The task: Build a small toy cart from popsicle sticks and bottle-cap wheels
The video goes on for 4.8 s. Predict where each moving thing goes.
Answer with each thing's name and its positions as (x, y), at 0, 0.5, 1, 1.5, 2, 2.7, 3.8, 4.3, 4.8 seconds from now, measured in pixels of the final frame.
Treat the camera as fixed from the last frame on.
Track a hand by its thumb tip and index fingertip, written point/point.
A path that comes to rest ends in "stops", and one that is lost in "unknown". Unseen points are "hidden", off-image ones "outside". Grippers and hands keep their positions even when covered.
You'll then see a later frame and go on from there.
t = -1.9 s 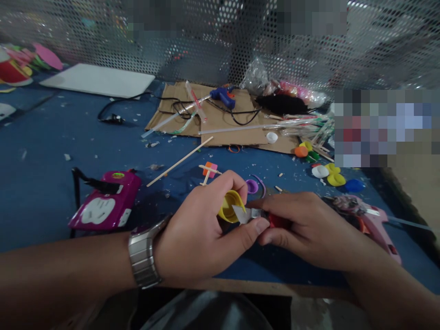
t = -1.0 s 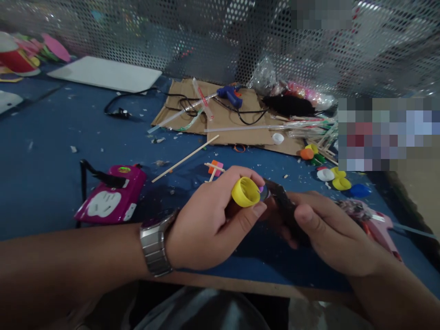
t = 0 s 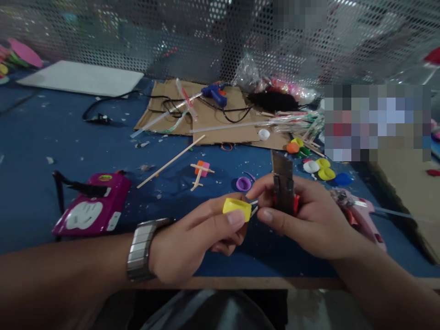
yellow bottle cap: (237, 209) (244, 206) (245, 207) (244, 210) (225, 182) (223, 182) (220, 192) (222, 200) (224, 201)
red utility knife: (284, 188) (283, 194) (284, 187) (283, 189) (271, 202) (253, 200) (255, 205) stops
left hand: (262, 210)/(247, 223) (256, 199)/(247, 221) (254, 195)/(244, 226) (257, 199)/(242, 229) (238, 192)/(235, 180) (243, 184)/(232, 180) (254, 209)/(236, 195) (251, 210)/(239, 203) (253, 209)/(241, 203)
right hand: (252, 214)/(248, 204) (248, 220)/(256, 219) (245, 215)/(252, 210) (248, 213)/(252, 212) (261, 216)/(250, 213) (247, 211)/(252, 213) (244, 219)/(249, 211) (242, 225)/(244, 213) (244, 222)/(249, 215)

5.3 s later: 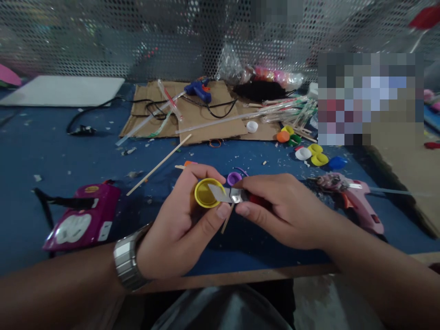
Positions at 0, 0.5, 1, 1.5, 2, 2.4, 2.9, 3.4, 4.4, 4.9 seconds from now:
yellow bottle cap: (209, 193) (211, 193) (227, 199) (229, 205) (230, 205) (229, 207) (227, 207) (226, 207) (223, 203) (222, 198)
red utility knife: (245, 196) (254, 190) (262, 182) (272, 177) (272, 178) (265, 187) (264, 193) (264, 194) (268, 197) (265, 198)
left hand: (235, 203)/(224, 185) (235, 198)/(219, 192) (248, 211)/(233, 199) (238, 191)/(234, 221) (245, 198)/(232, 223) (243, 192)/(232, 219) (249, 195)/(229, 217) (243, 188)/(230, 213) (249, 192)/(231, 213) (240, 187)/(224, 209)
right hand: (230, 212)/(248, 212) (244, 208)/(254, 217) (236, 201)/(239, 207) (237, 204)/(235, 201) (236, 206)/(236, 205) (236, 207)/(239, 212) (235, 209)/(242, 217) (232, 209)/(242, 217) (234, 205)/(239, 214) (235, 202)/(234, 205)

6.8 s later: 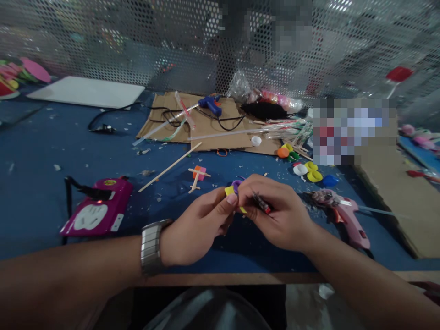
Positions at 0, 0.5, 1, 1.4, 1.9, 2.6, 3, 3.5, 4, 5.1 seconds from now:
yellow bottle cap: (230, 192) (232, 198) (232, 193) (233, 192) (232, 195) (232, 198) (233, 190) (232, 207) (230, 199) (234, 204)
red utility knife: (261, 203) (262, 208) (264, 199) (265, 207) (257, 208) (264, 203) (268, 194) (250, 211) (260, 201) (260, 204)
thin yellow plastic strip: (243, 210) (242, 213) (244, 200) (241, 199) (239, 210) (232, 183) (240, 196) (236, 192) (232, 189) (243, 202)
right hand: (239, 204)/(244, 213) (240, 207)/(237, 213) (235, 204)/(245, 208) (240, 205)/(241, 209) (243, 205)/(237, 212) (234, 204)/(236, 200) (238, 199)/(240, 205) (248, 204)/(237, 209) (234, 201)/(235, 204) (245, 201)/(240, 207)

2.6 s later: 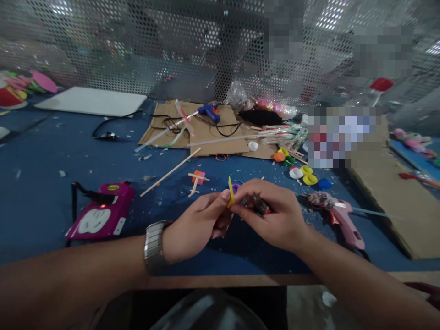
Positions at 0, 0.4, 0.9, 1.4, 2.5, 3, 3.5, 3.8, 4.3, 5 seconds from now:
red utility knife: (260, 205) (264, 197) (248, 214) (257, 204) (257, 207) (259, 207) (266, 195) (266, 199) (258, 213) (264, 204)
thin yellow plastic strip: (230, 187) (238, 199) (234, 195) (230, 192) (241, 204) (231, 189) (243, 187) (243, 202) (245, 213) (249, 205)
left hand: (242, 190)/(231, 214) (240, 193)/(234, 209) (245, 192)/(236, 215) (239, 190)/(232, 209) (244, 193)/(233, 217) (242, 194)/(232, 213) (240, 195)/(233, 216) (237, 195)/(231, 218) (241, 195)/(230, 220) (241, 201)/(234, 219)
right hand: (232, 207)/(234, 203) (236, 202)/(238, 207) (245, 207)/(235, 212) (232, 204)/(233, 206) (242, 203)/(238, 209) (233, 206)/(232, 208) (232, 203)/(239, 205) (236, 203)/(239, 209) (242, 208)/(237, 214) (242, 204)/(243, 213)

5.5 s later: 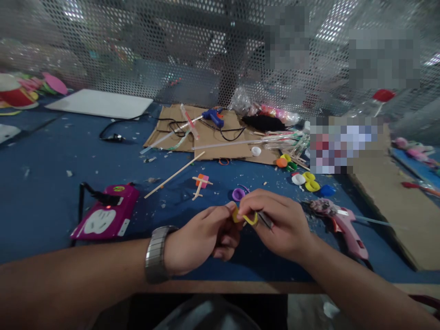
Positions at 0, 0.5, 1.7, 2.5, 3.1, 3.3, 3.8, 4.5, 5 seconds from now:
yellow bottle cap: (235, 214) (231, 204) (231, 206) (231, 202) (227, 205) (226, 203) (227, 198) (242, 225) (237, 211)
red utility knife: (265, 219) (273, 214) (266, 220) (268, 208) (282, 194) (284, 187) (287, 167) (254, 177) (246, 174)
thin yellow plastic strip: (252, 221) (247, 219) (245, 218) (256, 187) (273, 179) (269, 175) (228, 172) stops
left hand: (245, 208)/(238, 225) (249, 202)/(236, 223) (248, 201)/(237, 226) (249, 198)/(237, 217) (234, 203)/(236, 213) (229, 203)/(237, 208) (238, 203)/(229, 199) (252, 237)/(245, 223) (245, 218)/(240, 207)
right hand: (246, 214)/(240, 218) (245, 209)/(245, 221) (248, 214)/(243, 223) (236, 215)/(246, 218) (248, 199)/(253, 205) (249, 193)/(253, 198) (263, 169)/(262, 166) (258, 186)/(246, 171) (237, 203)/(236, 189)

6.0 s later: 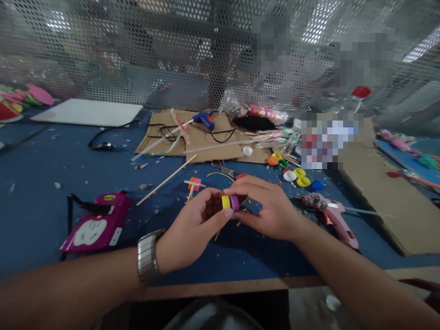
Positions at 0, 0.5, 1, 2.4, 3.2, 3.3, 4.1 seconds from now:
yellow bottle cap: (226, 203) (225, 206) (237, 187) (229, 200) stops
red utility knife: (234, 175) (234, 175) (234, 175) (234, 175) (234, 175) (234, 175) (244, 181)
purple bottle cap: (234, 203) (233, 205) (244, 187) (242, 200) (236, 201) (235, 201) hidden
short wooden stick: (218, 234) (218, 234) (218, 234) (235, 215) (230, 211) (230, 211) (236, 206)
left hand: (237, 207)/(232, 201) (236, 209)/(230, 205) (228, 228)/(225, 218) (230, 219)/(228, 228) (232, 215)/(231, 221) (231, 215)/(231, 221) (229, 207)/(229, 214)
right hand: (228, 216)/(222, 195) (229, 216)/(221, 200) (237, 196)/(235, 182) (243, 207)/(231, 199) (238, 207)/(225, 195) (238, 207)/(226, 195) (246, 187)/(239, 179)

